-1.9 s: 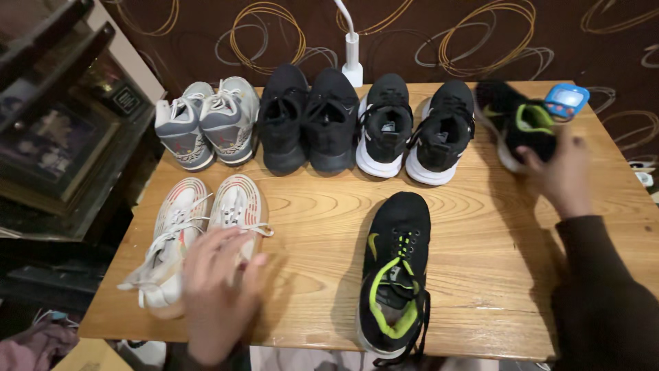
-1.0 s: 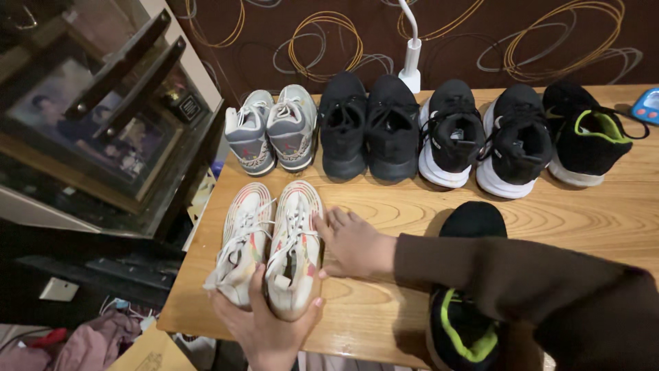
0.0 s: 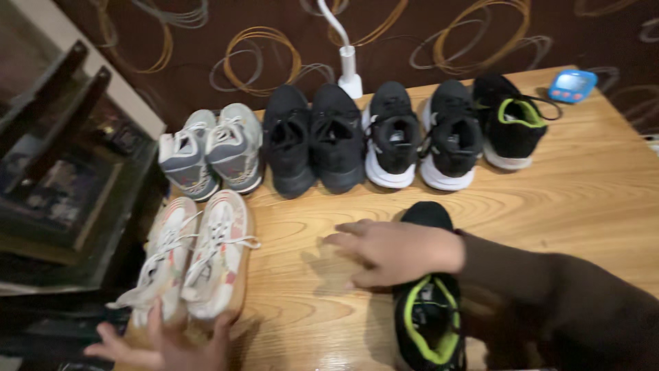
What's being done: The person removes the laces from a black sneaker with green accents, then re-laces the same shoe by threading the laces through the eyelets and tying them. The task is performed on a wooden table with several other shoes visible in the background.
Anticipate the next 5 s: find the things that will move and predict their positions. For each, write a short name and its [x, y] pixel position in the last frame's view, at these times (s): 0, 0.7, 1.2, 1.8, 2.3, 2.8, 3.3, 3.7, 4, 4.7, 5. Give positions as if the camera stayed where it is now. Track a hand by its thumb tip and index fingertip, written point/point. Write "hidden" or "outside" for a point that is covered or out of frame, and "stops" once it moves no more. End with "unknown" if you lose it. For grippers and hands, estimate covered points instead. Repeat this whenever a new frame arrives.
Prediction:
black sneaker with green lining: [428, 294] [358, 283] [376, 282] [380, 281] [379, 281] [379, 281] [376, 282] stops
black shoelace: [377, 255] [377, 255] [377, 255] [377, 255] [377, 255] [378, 257] [374, 262] [372, 256] [378, 258] [379, 283] [392, 274]
left hand: [235, 305]/[156, 296] [363, 283]/[363, 260] [363, 283]/[364, 252] [374, 281]/[371, 269] [378, 265]/[374, 264] [378, 275]/[377, 262] [373, 275]/[355, 270] [370, 262]/[373, 248] [377, 268]/[376, 255] [377, 292]/[365, 276] [368, 288]/[364, 284]
right hand: [350, 286]/[327, 237] [370, 275]/[371, 243] [396, 278]/[399, 266] [401, 274]/[408, 271] [399, 271]/[407, 269] [397, 279]/[406, 275] [396, 280]/[405, 275] [396, 276]/[406, 275] [395, 276]/[405, 275] [394, 300]/[411, 282] [408, 274]/[418, 280]

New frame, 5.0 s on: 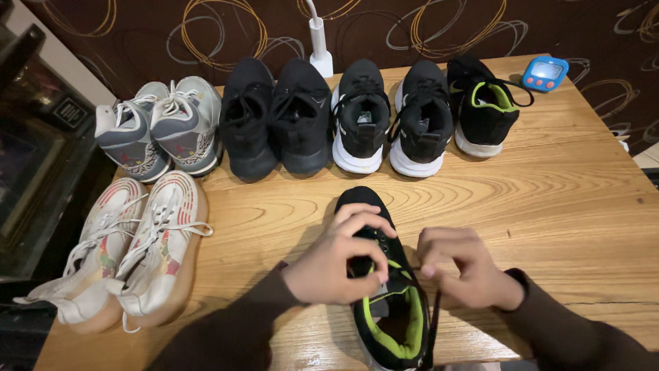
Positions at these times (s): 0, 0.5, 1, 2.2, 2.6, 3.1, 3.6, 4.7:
black shoelace: [412, 270] [397, 262] [395, 267] [403, 264] [405, 263] [407, 255] [449, 230] [406, 251]
left hand: [380, 283]/[375, 279] [375, 286]/[366, 272] [386, 265]/[385, 254] [392, 265]/[388, 259] [394, 266]/[389, 261] [392, 262]/[388, 260] [389, 258]/[386, 258] [394, 266]/[392, 254]
right hand: [421, 268]/[431, 275] [414, 269]/[399, 261] [401, 280]/[402, 273] [407, 270]/[403, 261] [413, 267]/[410, 264] [420, 248]/[416, 244] [497, 172]/[499, 177] [405, 273]/[409, 263]

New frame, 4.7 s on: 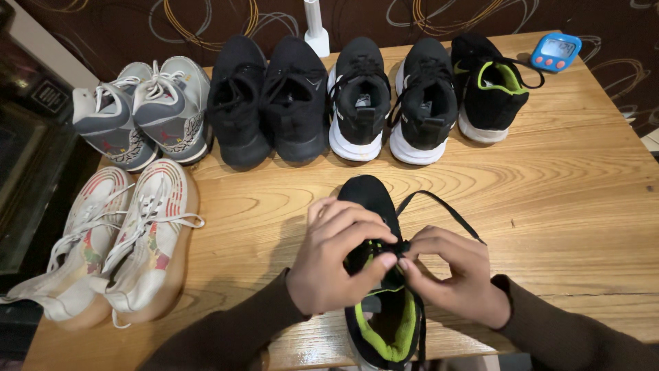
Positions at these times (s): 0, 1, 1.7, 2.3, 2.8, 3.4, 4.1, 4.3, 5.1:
left hand: [391, 259]/[389, 245] [387, 250]/[379, 252] [386, 256]/[378, 250] [390, 263]/[389, 251] [389, 268]/[394, 258] [391, 280]/[388, 277] [399, 277]/[385, 276] [396, 284]/[387, 280] [392, 274]/[384, 260]
right hand: [402, 264]/[407, 254] [403, 261]/[401, 253] [407, 257]/[399, 256] [404, 264]/[404, 255] [404, 272]/[406, 262] [404, 269]/[409, 261] [398, 274]/[405, 269] [402, 279]/[406, 272] [398, 275]/[404, 268]

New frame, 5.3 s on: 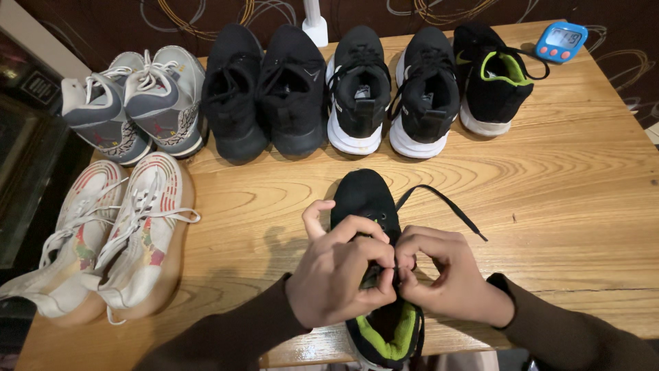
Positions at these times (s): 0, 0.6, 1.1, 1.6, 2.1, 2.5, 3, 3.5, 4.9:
left hand: [392, 273]/[386, 256] [391, 271]/[388, 279] [398, 270]/[390, 273] [390, 272]/[382, 269] [390, 273]/[395, 290] [388, 272]/[377, 278] [375, 272]/[356, 276] [372, 271]/[383, 261] [383, 272]/[373, 283]
right hand: [400, 275]/[406, 269] [401, 272]/[406, 267] [390, 274]/[397, 265] [401, 273]/[403, 266] [400, 273]/[401, 263] [392, 267]/[394, 262] [392, 268]/[388, 259] [391, 276]/[387, 266] [390, 268]/[398, 263]

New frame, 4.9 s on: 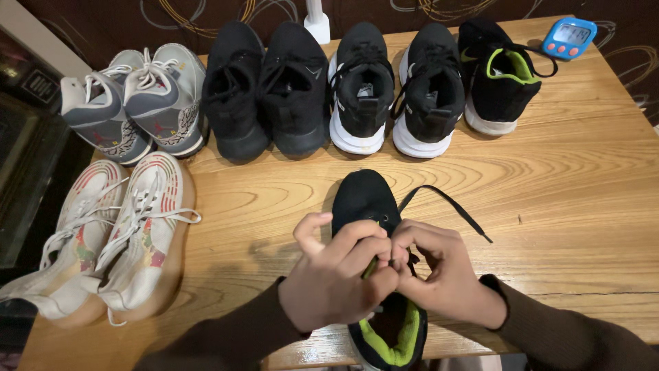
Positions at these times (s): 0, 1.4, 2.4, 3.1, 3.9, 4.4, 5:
left hand: [386, 273]/[375, 283] [392, 283]/[372, 287] [401, 277]/[380, 290] [385, 276]/[377, 292] [400, 290]/[376, 293] [389, 271]/[363, 290] [383, 281]/[377, 296]
right hand: [393, 268]/[401, 264] [400, 276]/[401, 267] [393, 280]/[401, 269] [397, 272]/[404, 264] [401, 283]/[406, 278] [404, 274]/[402, 264] [397, 273]/[401, 262]

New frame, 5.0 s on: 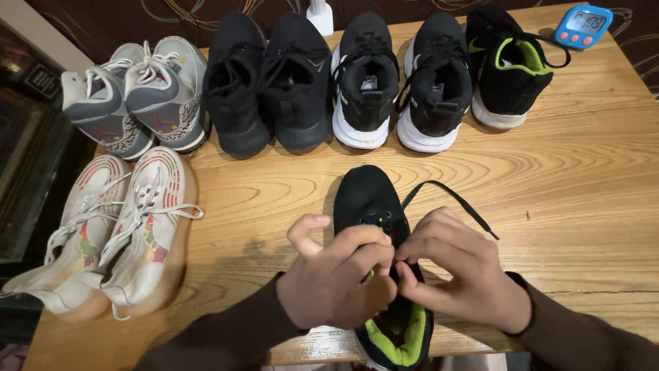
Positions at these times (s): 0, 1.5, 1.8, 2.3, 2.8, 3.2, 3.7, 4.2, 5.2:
black shoelace: [396, 245] [398, 241] [399, 242] [399, 240] [399, 236] [400, 245] [399, 245] [396, 250] [380, 235]
left hand: [383, 277]/[377, 291] [397, 274]/[390, 286] [391, 272]/[387, 286] [393, 277]/[393, 292] [399, 267]/[384, 278] [390, 257]/[384, 249] [390, 263]/[389, 253] [381, 261]/[375, 264] [350, 236]/[346, 228]
right hand: [397, 269]/[402, 257] [398, 272]/[405, 264] [403, 268]/[409, 261] [401, 281]/[404, 267] [392, 273]/[395, 265] [413, 263]/[408, 258] [409, 270]/[409, 264] [407, 262]/[407, 256] [411, 243]/[411, 240]

